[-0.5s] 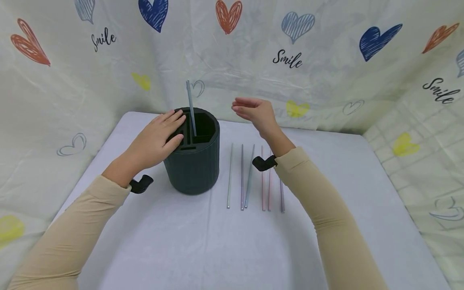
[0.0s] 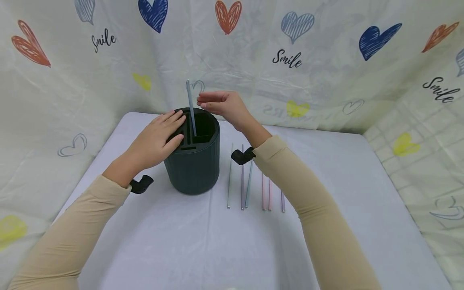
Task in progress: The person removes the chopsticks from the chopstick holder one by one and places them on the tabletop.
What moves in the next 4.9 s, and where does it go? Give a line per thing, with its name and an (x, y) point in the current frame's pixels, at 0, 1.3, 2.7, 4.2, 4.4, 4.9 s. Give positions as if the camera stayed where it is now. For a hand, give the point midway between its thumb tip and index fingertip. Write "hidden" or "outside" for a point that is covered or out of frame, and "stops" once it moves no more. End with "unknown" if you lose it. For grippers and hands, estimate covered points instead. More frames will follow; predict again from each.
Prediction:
pale green chopstick: (191, 108) (199, 92) (295, 144) (284, 181) stops
right hand: (207, 99) (204, 70) (305, 113) (296, 144) (285, 129) (239, 103)

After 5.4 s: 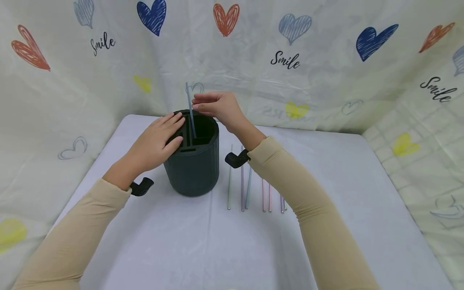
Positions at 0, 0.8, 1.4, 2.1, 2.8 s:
light blue chopstick: (191, 110) (194, 98) (221, 65) (277, 139) (301, 167)
right hand: (201, 100) (195, 81) (231, 33) (287, 111) (307, 142)

